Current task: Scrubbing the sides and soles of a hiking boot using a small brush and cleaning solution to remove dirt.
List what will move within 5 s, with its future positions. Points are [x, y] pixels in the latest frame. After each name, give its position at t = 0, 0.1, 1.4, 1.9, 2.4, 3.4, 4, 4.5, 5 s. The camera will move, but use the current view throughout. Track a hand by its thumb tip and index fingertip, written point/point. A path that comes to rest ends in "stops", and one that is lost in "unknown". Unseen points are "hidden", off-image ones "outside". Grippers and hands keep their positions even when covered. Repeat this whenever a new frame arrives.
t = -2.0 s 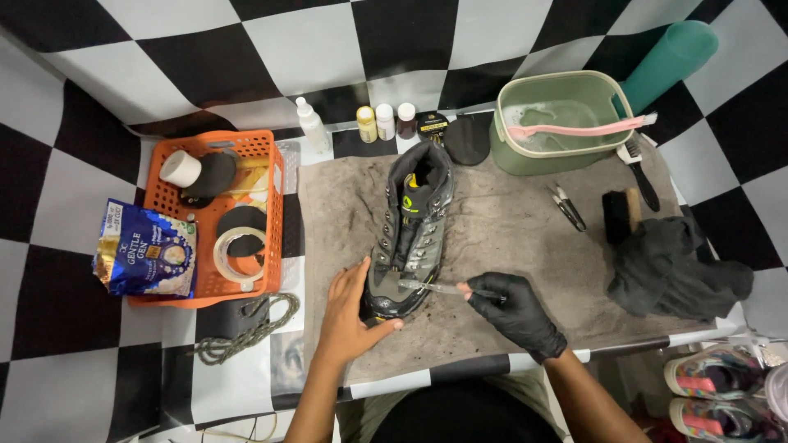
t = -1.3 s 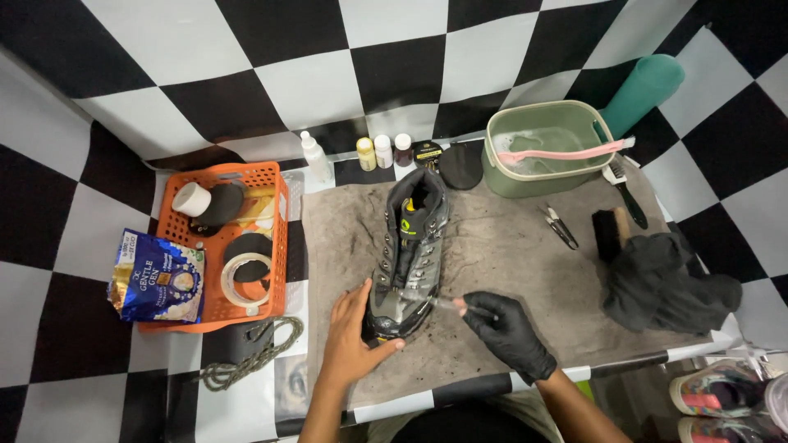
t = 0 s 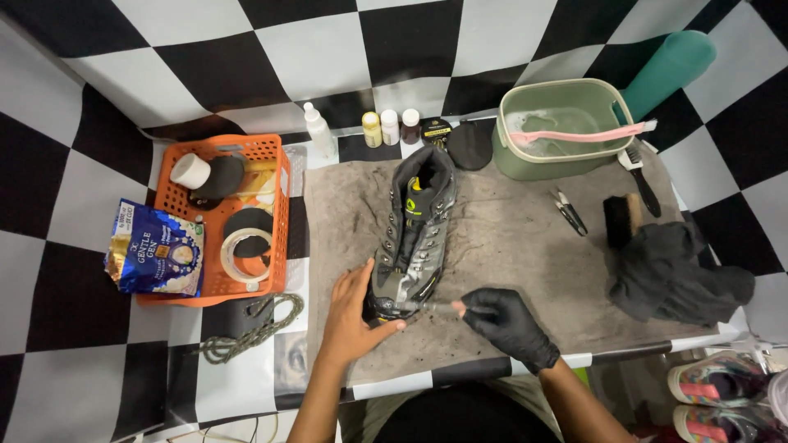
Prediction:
grey and black hiking boot: [412, 236] [413, 236] [412, 237] [415, 233] [419, 237] [422, 237] [418, 235] [418, 223] [404, 221]
clear-handled toothbrush: [441, 308] [446, 288] [463, 285] [453, 296] [466, 270] hidden hidden [591, 113] [512, 198]
left hand: [404, 323]/[371, 260] [406, 327]/[370, 260] [405, 325]/[369, 258] [404, 326]/[370, 257] [433, 237]/[413, 192] [454, 211]/[430, 193] [440, 206]/[425, 189] [389, 187]/[379, 171] [374, 194]/[359, 174]
right hand: [460, 308]/[458, 301] [465, 297]/[466, 287] [480, 301]/[480, 289] [477, 292]/[477, 282] [484, 288]/[484, 277] [581, 128]/[587, 125] [581, 116]/[580, 121] [618, 118]/[608, 134] [541, 201]/[538, 207]

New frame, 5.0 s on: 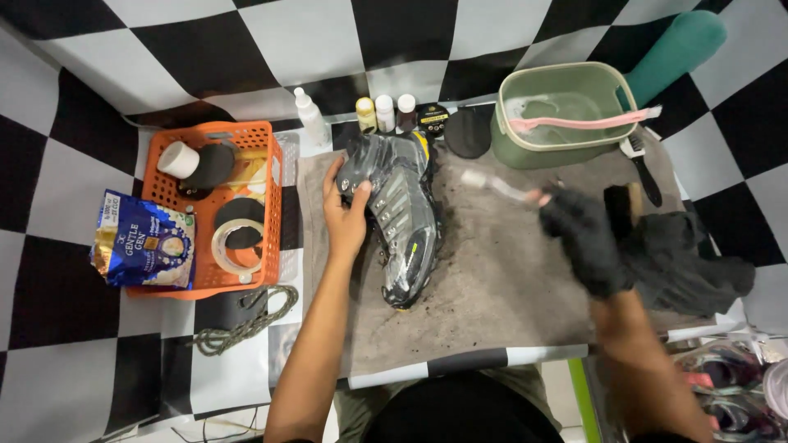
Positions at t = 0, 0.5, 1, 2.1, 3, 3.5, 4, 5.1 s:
clear-handled toothbrush: [511, 191] [454, 266] [461, 251] [471, 247] [465, 202] [464, 214] [459, 181] [457, 175]
left hand: [369, 187]/[353, 166] [383, 213]/[348, 170] [385, 214]/[345, 170] [379, 213]/[345, 172] stops
right hand: [540, 195]/[537, 200] [474, 273]/[474, 262] [478, 274]/[480, 264] [492, 254]/[492, 246] [478, 213]/[481, 213] [480, 204]/[481, 202] [477, 190]/[479, 189] [476, 165]/[481, 167]

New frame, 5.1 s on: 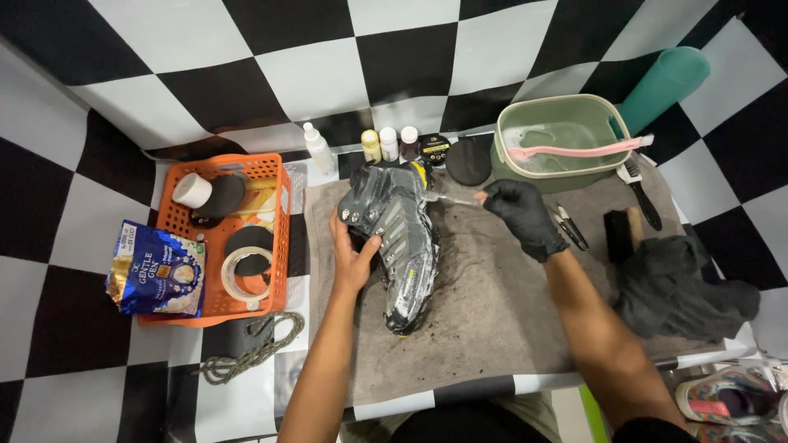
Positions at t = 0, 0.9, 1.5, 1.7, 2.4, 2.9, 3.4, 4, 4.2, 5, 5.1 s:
clear-handled toothbrush: [459, 199] [451, 176] [461, 258] [456, 283] [450, 336] [461, 308] [469, 258] [473, 246] [460, 229] [524, 193] [533, 188]
right hand: [477, 190]/[482, 192] [469, 186]/[468, 181] [477, 267]/[474, 260] [474, 302]/[473, 290] [475, 343]/[469, 335] [479, 321]/[480, 314] [486, 266]/[487, 260] [490, 248]/[492, 239] [479, 241]/[481, 230] [560, 178]/[562, 177] [567, 155]/[569, 153]

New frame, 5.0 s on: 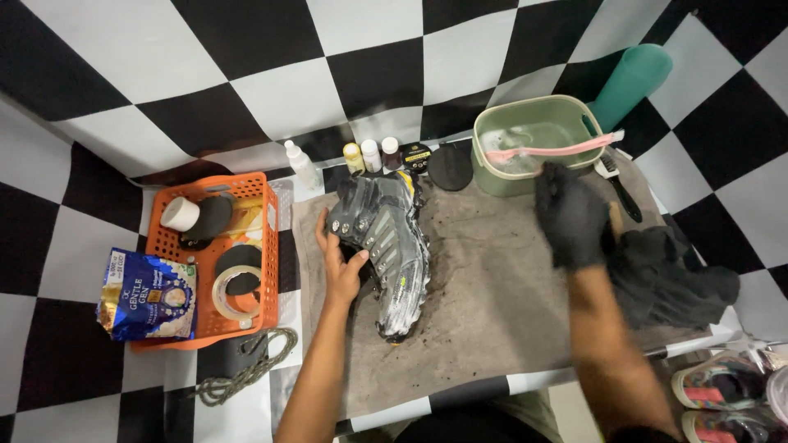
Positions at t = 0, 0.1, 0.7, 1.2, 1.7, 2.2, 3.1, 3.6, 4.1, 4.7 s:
grey and black hiking boot: [390, 249] [392, 248] [415, 250] [424, 253] [385, 272] [382, 283] stops
clear-handled toothbrush: [506, 193] [514, 188] [561, 156] [577, 200] [554, 234] [476, 286] [467, 303] [479, 284] [486, 277] [489, 289]
left hand: [370, 251]/[343, 212] [374, 250]/[348, 211] [390, 226]/[374, 228] [426, 212]/[396, 217] [388, 227]/[369, 242] [380, 266]/[355, 288] [360, 268]/[362, 259] [365, 269]/[361, 260] [358, 271]/[360, 260] [359, 274]/[360, 262]
right hand: [539, 176]/[542, 175] [546, 153]/[549, 151] [588, 162]/[585, 168] [616, 215]/[610, 222] [581, 248]/[570, 241] [494, 295]/[493, 285] [487, 301]/[490, 294] [491, 293]/[492, 277] [503, 289]/[502, 281] [506, 304]/[507, 299]

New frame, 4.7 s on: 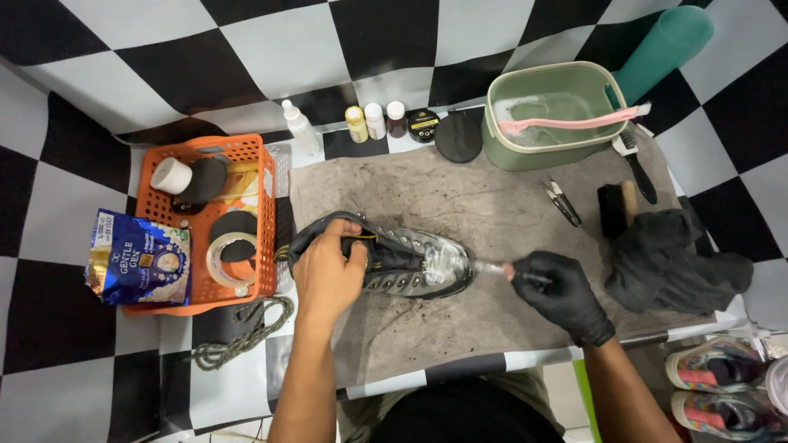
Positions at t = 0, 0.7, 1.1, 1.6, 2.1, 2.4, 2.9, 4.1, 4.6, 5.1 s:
grey and black hiking boot: [380, 258] [377, 260] [380, 260] [380, 265] [380, 267] [377, 270] [378, 268] [373, 269] [374, 275] [371, 291]
clear-handled toothbrush: [490, 268] [503, 272] [558, 164] [576, 161] [595, 158] [588, 207] [477, 266] [496, 283] [481, 256] [483, 280]
left hand: [355, 247]/[357, 235] [353, 248]/[354, 237] [365, 244]/[357, 238] [373, 237]/[355, 239] [364, 239]/[349, 235] [352, 256]/[342, 254] [352, 268]/[343, 268] [347, 267]/[340, 268] [346, 292]/[339, 292] [344, 338]/[334, 334]
right hand: [506, 284]/[508, 279] [517, 270]/[527, 274] [565, 172]/[573, 188] [568, 114]/[567, 120] [612, 187]/[607, 164] [615, 217]/[601, 214] [491, 277]/[492, 262] [509, 282]/[514, 276] [495, 261]/[496, 258] [491, 273]/[507, 281]

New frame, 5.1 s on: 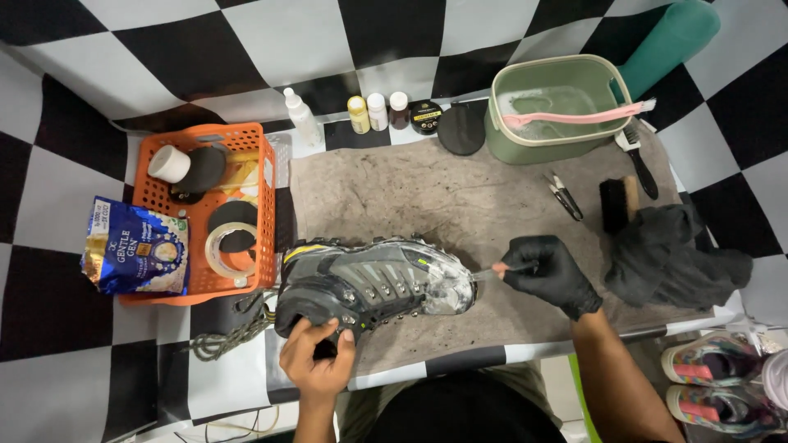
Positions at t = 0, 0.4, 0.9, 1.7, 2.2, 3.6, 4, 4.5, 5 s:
grey and black hiking boot: [372, 283] [370, 286] [372, 285] [372, 278] [378, 266] [379, 250] [377, 247] [377, 243] [373, 241]
clear-handled toothbrush: [485, 273] [495, 281] [449, 251] [494, 270] [573, 161] [481, 238] [463, 261] [448, 272] [460, 270]
left hand: [345, 330]/[334, 326] [344, 343]/[332, 338] [346, 340]/[333, 334] [344, 315]/[333, 311] [355, 285]/[339, 269] [361, 223]/[354, 205] [358, 210]/[351, 198] [353, 204]/[347, 197] [351, 200]/[345, 193]
right hand: [493, 267]/[509, 275] [513, 274]/[518, 273] [467, 259]/[466, 252] [510, 283]/[507, 275] [589, 173]/[588, 170] [499, 252]/[502, 242] [485, 272]/[495, 272] [472, 287]/[476, 286] [476, 285]/[479, 285]

